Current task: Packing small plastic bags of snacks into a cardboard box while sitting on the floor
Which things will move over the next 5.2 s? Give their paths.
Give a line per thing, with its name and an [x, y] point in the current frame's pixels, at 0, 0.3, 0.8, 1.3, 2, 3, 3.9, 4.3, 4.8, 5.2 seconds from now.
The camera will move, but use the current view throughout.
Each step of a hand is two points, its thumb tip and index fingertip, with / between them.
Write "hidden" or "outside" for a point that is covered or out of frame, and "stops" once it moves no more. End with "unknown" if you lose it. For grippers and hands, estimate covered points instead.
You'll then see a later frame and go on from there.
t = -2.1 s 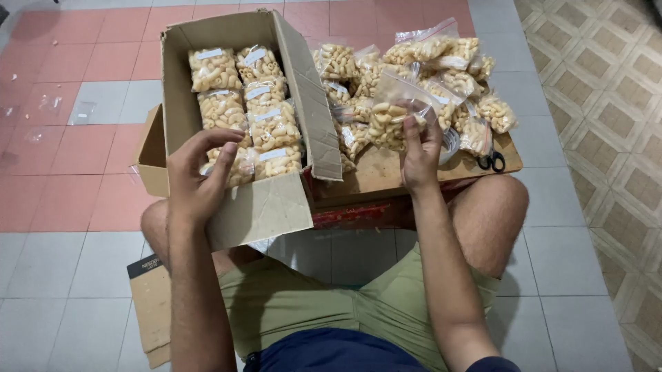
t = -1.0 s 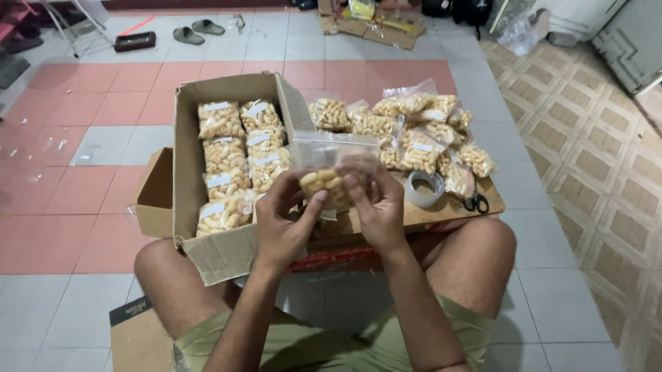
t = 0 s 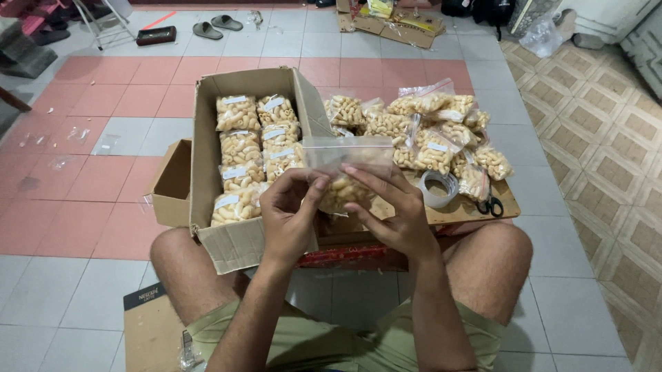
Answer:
clear zip bag of puffed snacks: [346, 180] [348, 184] [351, 194] [347, 203] [368, 203] [242, 172] [224, 170] [229, 171] stops
left hand: [326, 177]/[327, 177] [325, 179]/[327, 178] [320, 185]/[326, 187] [312, 191]/[313, 209] [359, 221]/[323, 192] [230, 171]/[221, 164] [259, 181]/[295, 158] [262, 190]/[300, 171] stops
right hand: [346, 205]/[349, 171] [332, 218]/[345, 170] [343, 207]/[358, 173] [343, 208]/[358, 189] [366, 209]/[401, 185] [386, 172]/[401, 152] [399, 172]/[406, 158] [400, 171]/[404, 157] [417, 160]/[410, 152] [386, 195]/[368, 188]

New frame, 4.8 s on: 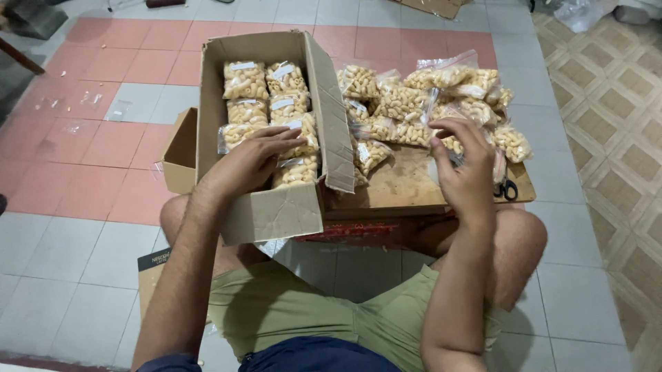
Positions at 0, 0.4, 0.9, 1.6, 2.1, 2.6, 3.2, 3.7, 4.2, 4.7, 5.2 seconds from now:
clear zip bag of puffed snacks: [370, 155] [370, 155] [391, 148] [411, 149] [416, 148] [419, 147] [419, 148] [412, 144] [378, 154] [365, 156] [356, 157]
left hand: [273, 158]/[308, 141] [270, 161]/[307, 141] [269, 163]/[306, 141] [267, 163]/[304, 141] [267, 163]/[304, 139] [268, 162]/[303, 139] [268, 162]/[303, 139] [280, 139]/[302, 139] [384, 183]/[378, 146] [352, 160]/[357, 150] [340, 163]/[345, 162]
right hand: [433, 135]/[427, 125] [397, 171]/[380, 163] [409, 139]/[405, 133] [437, 124]/[439, 124] [449, 125]/[453, 113] [448, 126]/[458, 104] [452, 124]/[465, 107] [447, 124]/[445, 111] [385, 159]/[390, 143] [378, 166]/[410, 128] [377, 164]/[408, 144]

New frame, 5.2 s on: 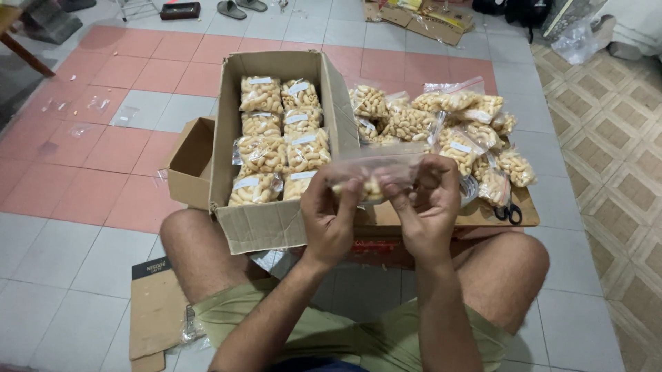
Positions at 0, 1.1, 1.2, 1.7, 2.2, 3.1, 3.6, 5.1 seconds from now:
clear zip bag of puffed snacks: [372, 178] [346, 206] [345, 209] [350, 223] [388, 235] [395, 219] [396, 218] [395, 204]
left hand: [356, 182]/[360, 182] [307, 188]/[334, 219] [306, 192]/[332, 217] [302, 199]/[318, 185] [351, 260]/[383, 219] [377, 232]/[384, 197] [368, 225]/[383, 193] [370, 221]/[371, 178]
right hand: [392, 185]/[422, 166] [348, 226]/[362, 197] [350, 228]/[363, 200] [367, 235]/[367, 212] [402, 252]/[411, 217] [395, 224]/[419, 200] [397, 220]/[416, 196] [396, 200]/[418, 182]

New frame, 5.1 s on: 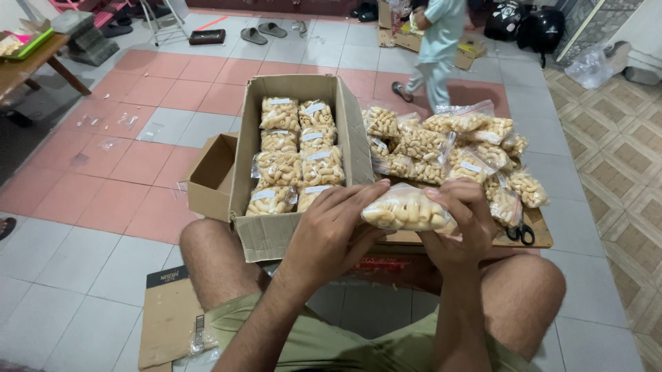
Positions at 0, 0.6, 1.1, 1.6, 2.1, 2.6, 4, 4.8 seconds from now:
clear zip bag of puffed snacks: [408, 211] [409, 208] [369, 217] [379, 139] [315, 122] stops
left hand: [384, 227]/[386, 185] [383, 225]/[388, 183] [352, 224]/[366, 198] [294, 212]/[282, 188] [294, 210]/[282, 189] stops
right hand: [409, 208]/[429, 191] [411, 209]/[433, 190] [371, 222]/[370, 207] [369, 158]/[405, 121] [322, 124]/[319, 104] [330, 123]/[322, 108] [322, 119]/[322, 97] [324, 121]/[327, 110]

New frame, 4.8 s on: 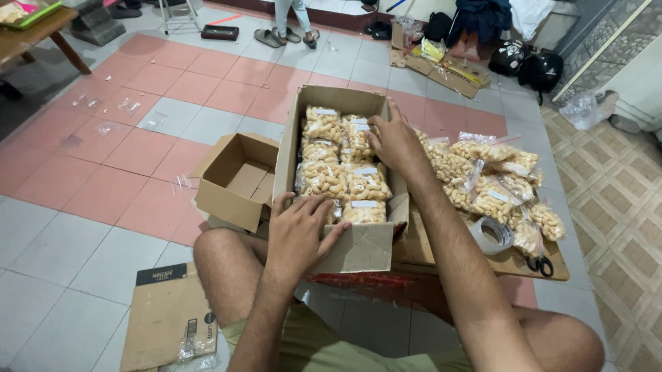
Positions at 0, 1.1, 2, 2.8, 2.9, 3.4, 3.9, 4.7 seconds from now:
clear zip bag of puffed snacks: [357, 137] [357, 136] [360, 138] [360, 138] [360, 138] [355, 134] [354, 135] [367, 148]
right hand: [368, 135]/[370, 125] [368, 135]/[370, 126] [369, 178]/[360, 166] [362, 194]/[352, 192] [363, 194]/[352, 191] [354, 142]/[354, 124] [349, 150]/[350, 133] [444, 198]/[438, 183]

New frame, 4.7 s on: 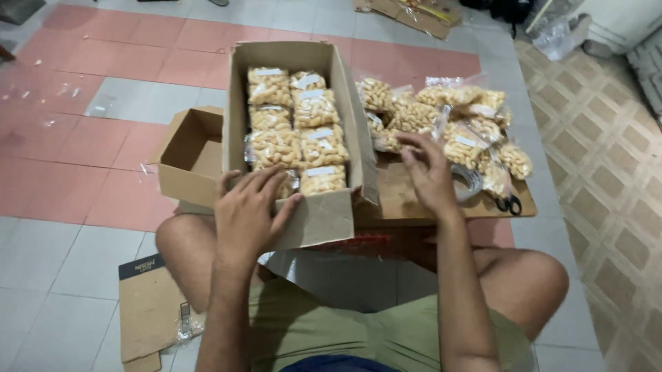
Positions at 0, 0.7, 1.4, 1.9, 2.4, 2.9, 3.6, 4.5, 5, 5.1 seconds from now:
clear snack bag with red zip strip: [389, 141] [392, 140] [419, 137] [468, 153] [483, 173] [465, 163] [428, 182] [414, 184] [404, 202] [399, 203]
left hand: [300, 196]/[286, 175] [300, 194]/[290, 175] [300, 191]/[289, 174] [299, 191]/[288, 174] [300, 189]/[288, 173] [299, 189]/[287, 173] [384, 201]/[372, 160] [385, 175]/[393, 188] [371, 193]/[375, 209] [361, 190]/[367, 206]
right hand: [404, 151]/[396, 136] [387, 166]/[378, 143] [424, 147]/[436, 126] [470, 153]/[516, 141] [513, 156]/[506, 132] [490, 143]/[476, 138] [462, 168]/[442, 164] [435, 184]/[425, 179] [430, 211]/[407, 186] [415, 241]/[401, 185]

